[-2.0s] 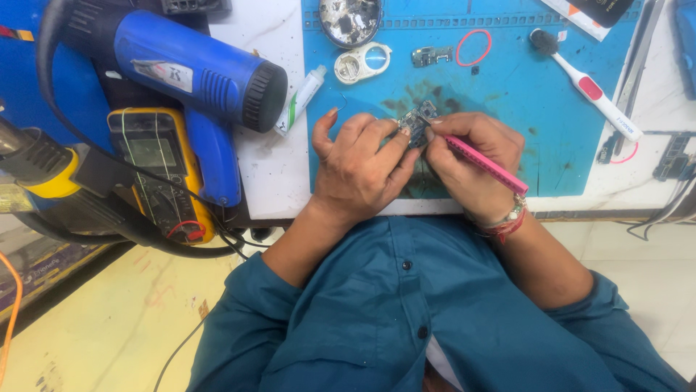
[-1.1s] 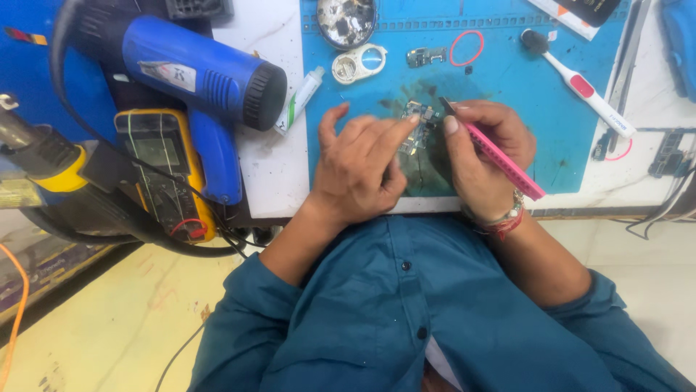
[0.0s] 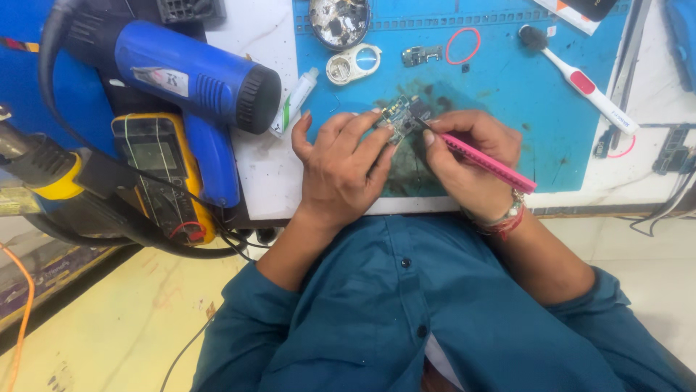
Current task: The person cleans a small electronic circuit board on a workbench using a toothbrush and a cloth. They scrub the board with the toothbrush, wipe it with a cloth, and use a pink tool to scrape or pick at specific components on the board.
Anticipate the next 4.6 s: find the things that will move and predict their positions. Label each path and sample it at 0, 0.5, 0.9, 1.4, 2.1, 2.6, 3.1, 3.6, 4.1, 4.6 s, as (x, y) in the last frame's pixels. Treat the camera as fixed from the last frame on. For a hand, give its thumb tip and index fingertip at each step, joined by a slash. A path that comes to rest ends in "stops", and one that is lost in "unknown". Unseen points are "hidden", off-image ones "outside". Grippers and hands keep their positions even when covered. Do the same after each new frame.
pink utility knife: (480, 159) (468, 160) (466, 161) (472, 159) (319, 66) (367, 119) (526, 154) (540, 164) (508, 152) (475, 155)
left hand: (392, 151)/(387, 128) (389, 152)/(395, 133) (391, 149)/(395, 132) (391, 150)/(395, 132) (393, 150)/(399, 133) (391, 148)/(394, 143) (399, 146)/(387, 119) (396, 145)/(391, 125) (396, 147)/(395, 132) (393, 149)/(395, 133)
right hand: (430, 132)/(438, 125) (419, 137)/(424, 129) (417, 138)/(423, 132) (420, 139)/(426, 132) (336, 65)/(329, 25) (364, 93)/(357, 73) (495, 114)/(504, 109) (499, 122)/(505, 124) (452, 131)/(459, 118) (425, 134)/(429, 123)

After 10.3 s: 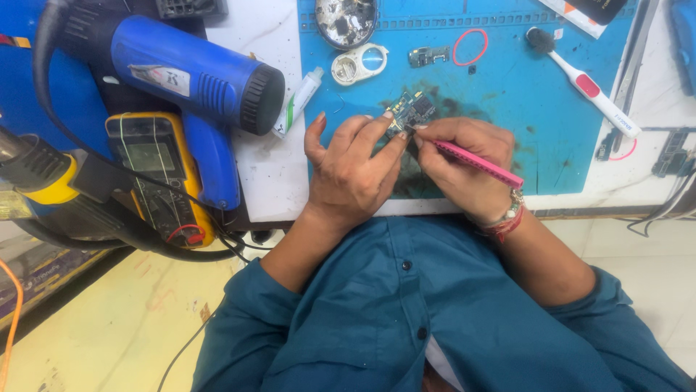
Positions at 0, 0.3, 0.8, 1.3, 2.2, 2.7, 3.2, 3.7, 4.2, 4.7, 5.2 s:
small circuit board: (409, 113) (409, 113) (409, 113) (408, 112) (409, 112) (409, 112) (416, 118) (416, 115) (416, 109) (417, 118) (409, 132)
pink utility knife: (471, 158) (469, 159) (469, 160) (470, 158) (471, 159) (529, 91) (503, 111) (503, 111) (503, 111) hidden hidden
white and red toothbrush: (584, 84) (584, 84) (584, 84) (584, 84) (584, 84) (584, 84) (602, 75) (474, 159) (476, 165) (527, 122) (525, 122)
right hand: (422, 139)/(424, 129) (422, 140)/(424, 128) (423, 140)/(423, 129) (424, 141)/(422, 130) (424, 140)/(424, 131) (506, 102)/(518, 117) (587, 84)/(594, 67) (455, 159)/(439, 139) (451, 157)/(437, 137) (474, 110)/(474, 101) (353, 46)/(350, 17)

